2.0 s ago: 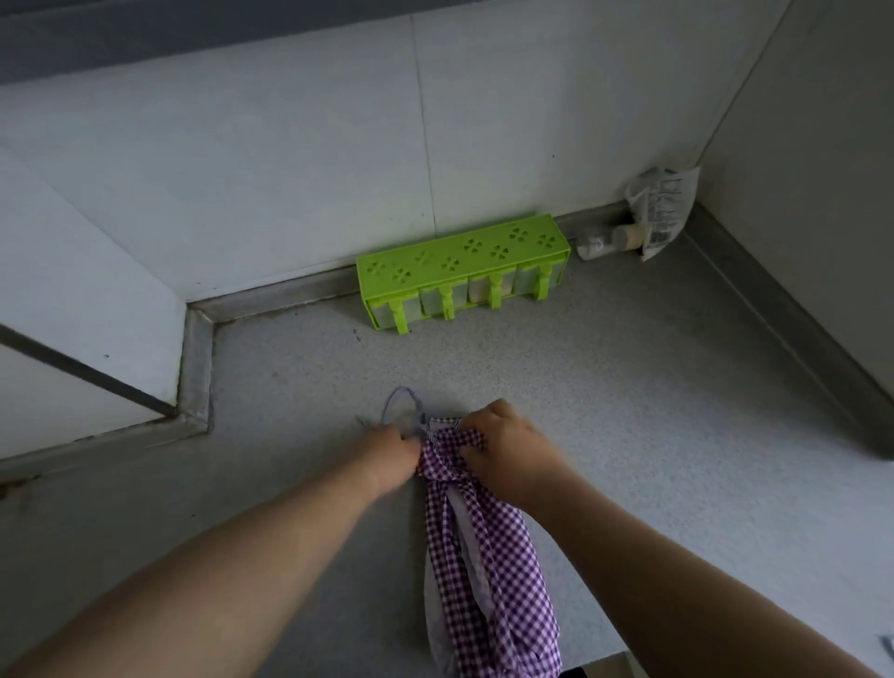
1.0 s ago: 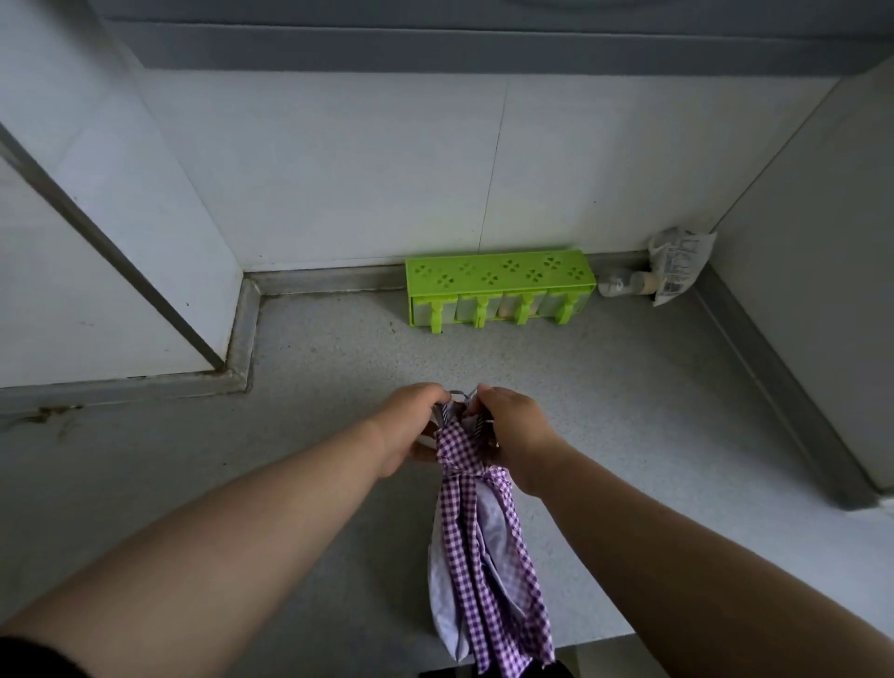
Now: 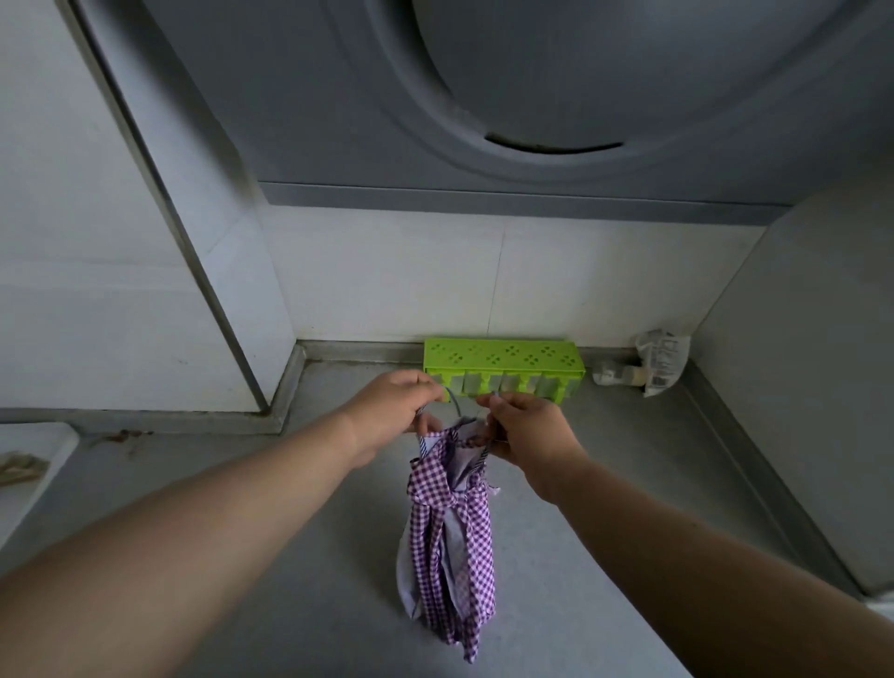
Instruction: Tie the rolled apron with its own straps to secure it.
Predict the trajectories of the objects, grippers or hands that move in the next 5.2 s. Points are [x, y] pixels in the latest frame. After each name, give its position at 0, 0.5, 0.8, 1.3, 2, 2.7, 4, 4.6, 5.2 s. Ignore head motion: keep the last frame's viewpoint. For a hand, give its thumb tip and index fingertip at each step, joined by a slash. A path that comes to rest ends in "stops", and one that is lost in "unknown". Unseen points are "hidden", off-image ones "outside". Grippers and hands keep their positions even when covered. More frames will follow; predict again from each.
purple checkered apron: [450, 538] [485, 564] [496, 576] [498, 584] [508, 580] [512, 572] [501, 579] [501, 587] [495, 569]
left hand: [434, 391]/[441, 401] [460, 395]/[468, 410] [486, 404]/[488, 419] [499, 406]/[500, 413] [511, 404]/[517, 409] [474, 435]/[490, 431] [487, 439]/[475, 444] [475, 433]/[465, 440] [458, 431]/[457, 433]
right hand: [490, 400]/[475, 400] [520, 405]/[505, 403] [522, 399]/[513, 409] [503, 428]/[496, 429] [480, 448]/[479, 454] [488, 425]/[481, 426] [540, 399]/[560, 386] [477, 456]/[485, 455] [512, 400]/[502, 435]

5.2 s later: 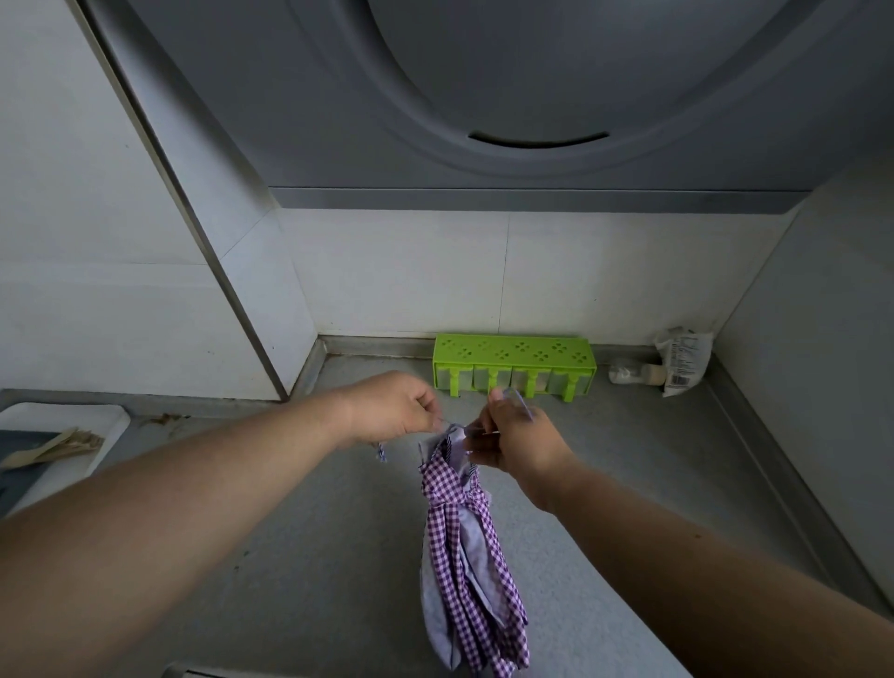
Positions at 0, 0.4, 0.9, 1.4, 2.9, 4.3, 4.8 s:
purple checkered apron: [468, 552] [470, 554] [467, 556] [464, 555] [460, 552] [448, 552] [440, 523]
left hand: [443, 419]/[441, 421] [441, 400]/[467, 407] [448, 416]/[468, 408] [454, 396]/[457, 418] [448, 415]/[437, 430] [425, 372]/[426, 387] [416, 349]/[420, 360]
right hand: [494, 391]/[482, 424] [489, 427]/[480, 432] [482, 400]/[476, 404] [448, 418]/[443, 416] [461, 414]/[459, 414] [433, 435]/[440, 422] [432, 406]/[430, 398]

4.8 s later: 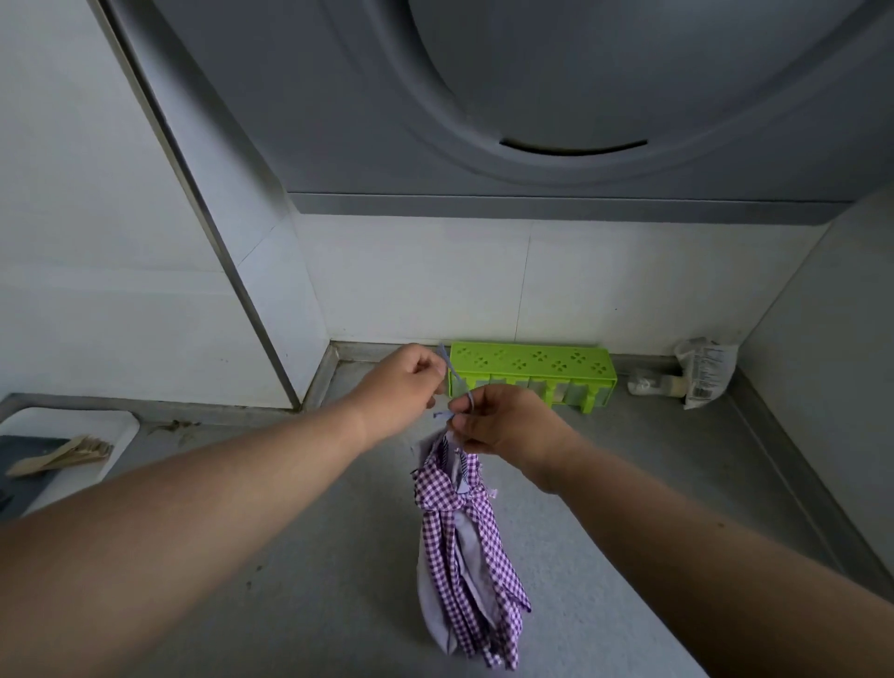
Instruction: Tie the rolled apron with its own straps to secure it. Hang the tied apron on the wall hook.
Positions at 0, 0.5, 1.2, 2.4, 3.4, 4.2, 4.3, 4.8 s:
purple checkered apron: [468, 548] [468, 483] [340, 542] outside outside outside outside outside
left hand: [440, 364]/[445, 375] [480, 404]/[480, 411] [325, 361]/[317, 424] outside outside outside outside outside
right hand: [457, 423]/[456, 415] [461, 367]/[465, 360] [339, 364]/[360, 365] outside outside outside outside outside

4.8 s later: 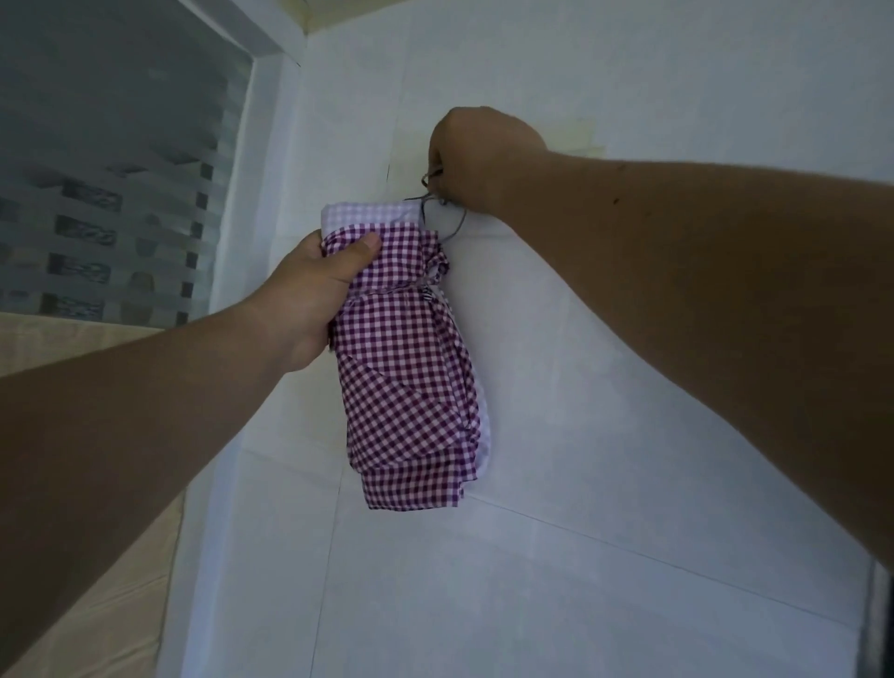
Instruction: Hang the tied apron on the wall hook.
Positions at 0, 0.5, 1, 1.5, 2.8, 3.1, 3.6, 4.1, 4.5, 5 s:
purple checkered apron: [405, 356] [413, 422] [434, 426] [417, 437] [392, 424] [396, 426] [390, 426] [371, 424] [368, 433] [371, 426]
left hand: [381, 231]/[380, 229] [384, 288]/[390, 297] [406, 332]/[413, 344] [400, 349]/[423, 366] [378, 411]/[360, 394] [405, 487]/[398, 474] [376, 501]/[381, 513] [348, 503]/[355, 516] [341, 503]/[352, 514] [346, 504]/[357, 521]
right hand: [440, 174]/[445, 167] [463, 202]/[461, 188] [439, 292]/[457, 310] [421, 327]/[412, 341] [407, 465]/[414, 464] [406, 484]/[417, 495] [401, 517]/[404, 534] [418, 255]/[420, 281] [420, 265]/[427, 281] [372, 443]/[383, 447]

